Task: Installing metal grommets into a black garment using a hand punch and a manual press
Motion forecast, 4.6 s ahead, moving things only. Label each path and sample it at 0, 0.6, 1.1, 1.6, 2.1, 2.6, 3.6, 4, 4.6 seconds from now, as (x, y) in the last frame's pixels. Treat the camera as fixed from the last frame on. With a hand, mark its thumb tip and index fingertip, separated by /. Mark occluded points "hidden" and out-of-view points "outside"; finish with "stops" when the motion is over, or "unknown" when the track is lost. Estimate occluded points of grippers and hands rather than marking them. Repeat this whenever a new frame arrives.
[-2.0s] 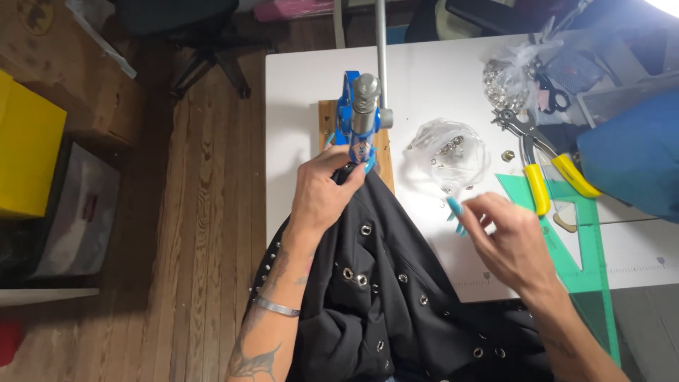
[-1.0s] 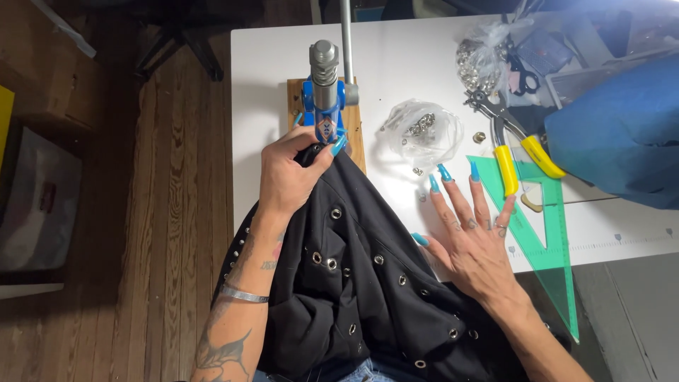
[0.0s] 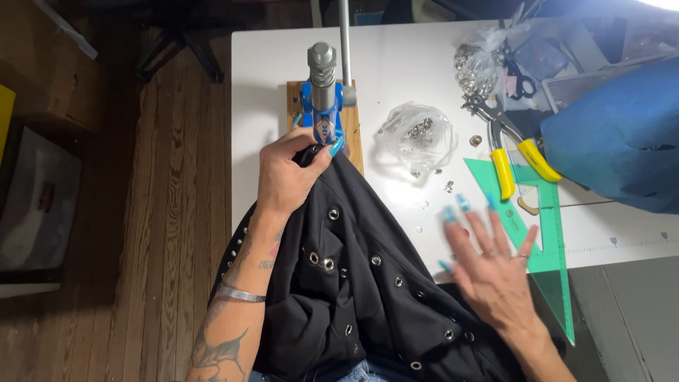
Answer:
black garment with grommets: (348, 276) (347, 278) (348, 282) (343, 285) (327, 278) (330, 276) (318, 245) (316, 235) (315, 237)
metal press lever with blue grip: (345, 34) (345, 34) (345, 34) (345, 34) (345, 34) (345, 34) (345, 34) (345, 34) outside
left hand: (331, 148)/(329, 151) (336, 149)/(329, 151) (331, 149)/(335, 145) (334, 155)/(325, 153) (333, 159)/(321, 138) (332, 163)/(321, 141) (288, 120)/(269, 63) outside outside
right hand: (447, 263)/(449, 221) (430, 273)/(423, 239) (453, 283)/(449, 275) (429, 218)/(428, 216) (324, 148)/(324, 146) (329, 150)/(324, 147) (321, 149)/(326, 147) (330, 143)/(322, 137) (331, 142)/(325, 136)

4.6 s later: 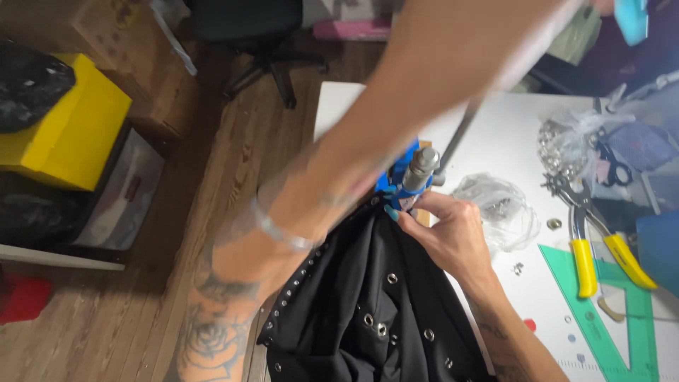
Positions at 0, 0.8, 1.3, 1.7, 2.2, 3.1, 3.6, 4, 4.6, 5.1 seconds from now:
black garment with grommets: (371, 303) (358, 294) (390, 354) (379, 320) (373, 327) (368, 353) outside outside outside (410, 380)
metal press lever with blue grip: (470, 115) (461, 261) (461, 151) (461, 59) (453, 114) stops
left hand: (450, 75)/(448, 21) (417, 308)/(424, 240) (615, 238)/(594, 231) outside (355, 207)/(347, 197) (356, 234)/(357, 241) (259, 302)/(276, 277) outside (334, 341)/(315, 314) (375, 315)/(331, 269)
right hand: (402, 212)/(396, 205) (402, 229)/(405, 229) (411, 234)/(418, 188) (420, 212)/(422, 225) (402, 230)/(400, 228) (395, 270)/(397, 253) outside outside (498, 369)/(502, 374) (413, 316)/(447, 318)

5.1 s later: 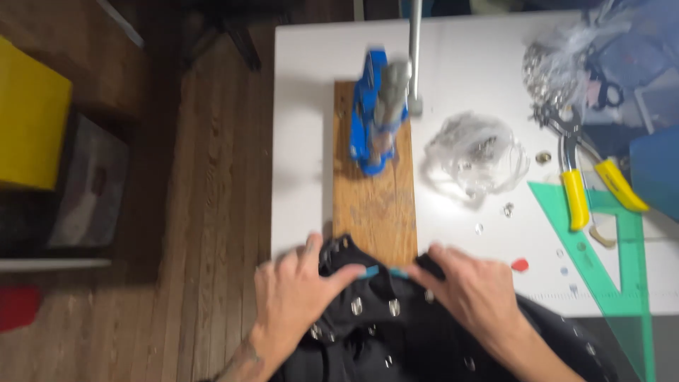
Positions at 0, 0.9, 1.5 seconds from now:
black garment with grommets: (408, 334) (405, 304) (421, 305)
left hand: (366, 276)/(314, 235) (345, 311)/(356, 269) (347, 343)/(366, 296)
right hand: (406, 271)/(441, 268) (406, 315)/(394, 286) (574, 280)/(569, 265)

